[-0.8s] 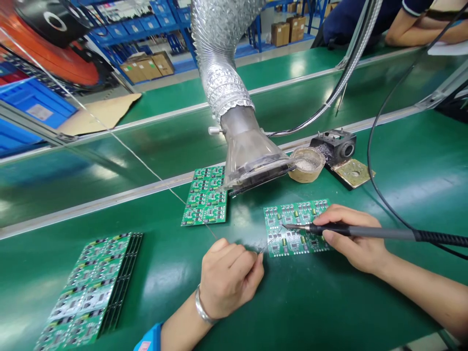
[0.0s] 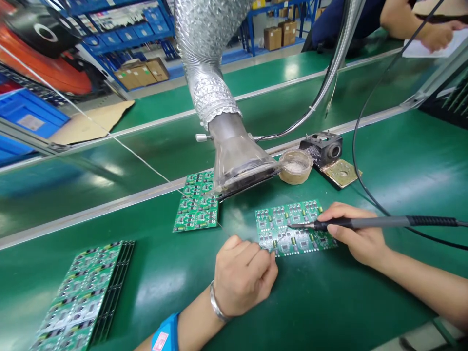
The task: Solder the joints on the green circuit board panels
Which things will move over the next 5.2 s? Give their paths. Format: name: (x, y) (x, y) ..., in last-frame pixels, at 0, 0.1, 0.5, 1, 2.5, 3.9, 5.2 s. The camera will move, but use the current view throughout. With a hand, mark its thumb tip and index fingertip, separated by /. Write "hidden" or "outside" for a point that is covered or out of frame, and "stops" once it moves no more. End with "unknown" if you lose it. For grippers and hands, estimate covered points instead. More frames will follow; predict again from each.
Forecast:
soldering iron: (357, 223) (357, 223) (360, 222) (369, 222) (384, 220) (404, 216) (375, 307)
solder wire: (157, 174) (157, 174) (158, 173) (153, 173) (183, 164) (196, 156) (184, 157)
left hand: (271, 253)/(263, 272) (273, 251)/(263, 269) (277, 248)/(266, 267) (278, 249)/(270, 266) (299, 241)/(289, 255) (315, 240)/(313, 247) (326, 303)/(337, 312)
right hand: (329, 223)/(322, 222) (328, 224)/(321, 223) (332, 222)/(326, 221) (339, 223)/(331, 220) (352, 221)/(347, 218) (371, 218)/(364, 215) (339, 292)/(327, 285)

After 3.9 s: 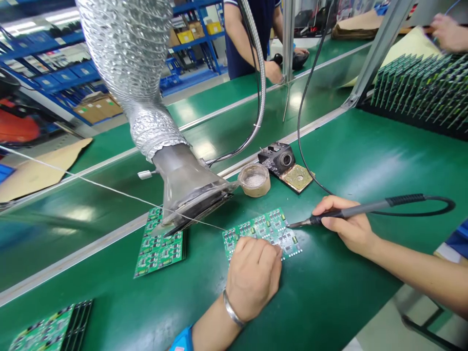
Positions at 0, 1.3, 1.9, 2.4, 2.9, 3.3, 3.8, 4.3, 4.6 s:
soldering iron: (347, 212) (330, 310) (319, 294) (309, 279) (310, 281) (311, 277) (334, 260) (329, 266) (329, 266)
solder wire: (135, 198) (108, 208) (78, 270) (94, 238) (99, 238) (102, 234) (133, 207) (119, 225) (124, 226)
left hand: (277, 252)/(277, 260) (282, 321)/(288, 329) outside outside outside outside outside (238, 348)/outside (242, 343)/outside
right hand: (323, 218)/(317, 217) (300, 303)/(289, 298) (289, 282)/(276, 281) (286, 276)/(279, 275) (285, 277)/(279, 277) (286, 276)/(281, 275) (312, 259)/(308, 253) (302, 266)/(299, 263) (303, 266)/(300, 263)

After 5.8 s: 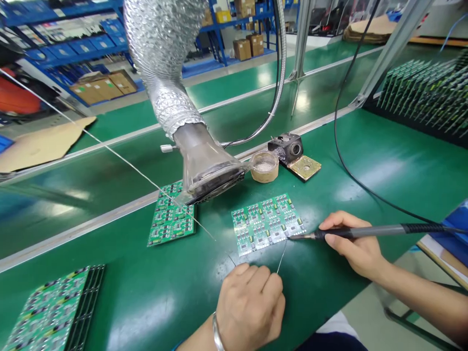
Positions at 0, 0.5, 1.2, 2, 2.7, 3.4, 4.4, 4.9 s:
soldering iron: (352, 232) (354, 233) (361, 233) (369, 229) (377, 229) (324, 172) hidden hidden
solder wire: (152, 182) (159, 182) (159, 182) (186, 181) (185, 179) outside stops
green circuit board panel: (267, 224) (267, 224) (267, 224) (267, 224) (267, 224) (270, 224) (32, 340) (44, 330)
left hand: (275, 283)/(272, 303) (278, 275)/(273, 295) (281, 272)/(278, 291) (296, 254)/(293, 268) (297, 251)/(294, 263) (256, 258)/(248, 221) outside (71, 342)/outside
right hand: (327, 233)/(324, 232) (329, 233)/(326, 232) (337, 232)/(333, 230) (342, 229)/(340, 227) (349, 227)/(347, 225) (307, 170)/(303, 159) unknown

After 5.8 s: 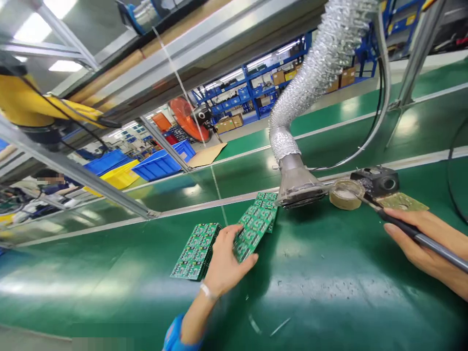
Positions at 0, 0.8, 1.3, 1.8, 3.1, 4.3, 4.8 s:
soldering iron: (409, 231) (383, 254) (372, 255) (355, 268) (353, 267) stops
solder wire: (218, 190) (218, 190) (245, 191) (224, 198) stops
green circuit board panel: (253, 228) (327, 255) (331, 250) stops
left hand: (254, 252)/(245, 226) (272, 261)/(257, 240) (307, 290)/(305, 292) (282, 260)/(279, 268) (269, 260)/(265, 270) (273, 260)/(270, 270) (275, 260)/(272, 269)
right hand: (386, 225)/(385, 214) (358, 254)/(353, 238) (349, 267)/(344, 246) (340, 261)/(328, 263) (333, 262)/(321, 253) stops

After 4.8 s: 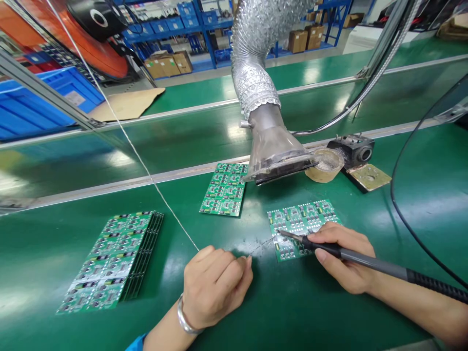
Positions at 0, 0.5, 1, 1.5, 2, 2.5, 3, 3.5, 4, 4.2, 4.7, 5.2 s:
soldering iron: (345, 254) (359, 244) (356, 246) (371, 240) (365, 244) (370, 244) (380, 244) (376, 245) (377, 246) (390, 241) (397, 236) (388, 240)
solder wire: (154, 182) (162, 182) (161, 179) (185, 174) (185, 176) (186, 175) (187, 168) (191, 168) (192, 169) (195, 166) (238, 145) (223, 159)
left hand: (247, 258)/(244, 273) (256, 257)/(254, 271) (257, 254)/(254, 267) (280, 250)/(273, 272) (278, 250)/(270, 270) (280, 249)/(274, 267) (285, 247)/(281, 259) (286, 245)/(280, 260) (285, 244)/(281, 257) (288, 245)/(286, 250) (313, 263)/(312, 272) (298, 244)/(294, 258)
right hand: (322, 249)/(312, 243) (333, 241)/(325, 234) (332, 243)/(324, 236) (344, 236)/(337, 231) (339, 241)/(331, 234) (344, 241)/(337, 234) (352, 240)/(344, 232) (350, 241)/(342, 235) (350, 241)/(342, 234) (360, 237)/(353, 230) (368, 233)/(359, 227) (359, 237)/(354, 230)

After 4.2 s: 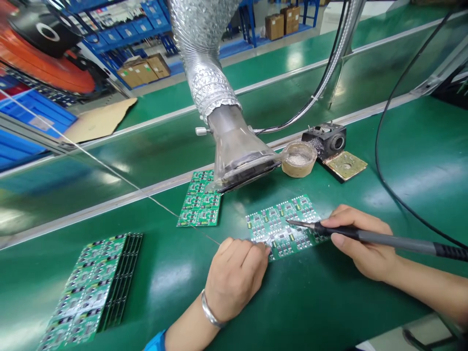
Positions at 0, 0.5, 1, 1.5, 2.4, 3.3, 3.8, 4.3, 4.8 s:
soldering iron: (361, 235) (368, 227) (360, 232) (366, 231) (366, 232) (367, 230) (370, 237) (350, 267) (381, 224)
solder wire: (137, 188) (179, 160) (171, 174) (173, 171) (177, 169) (177, 169) (175, 171) (176, 165) (155, 196)
left hand: (264, 250)/(263, 255) (288, 266)/(287, 275) (275, 247)/(270, 263) (278, 244)/(272, 257) (281, 244)/(275, 256) (285, 242)/(280, 252) (287, 247)/(286, 251) (295, 272)/(296, 274) (289, 294)/(284, 312)
right hand: (333, 232)/(325, 227) (341, 227)/(333, 222) (334, 231)/(328, 225) (338, 231)/(332, 225) (338, 232)/(331, 225) (340, 230)/(333, 225) (342, 237)/(331, 227) (323, 251)/(316, 254) (348, 218)/(345, 213)

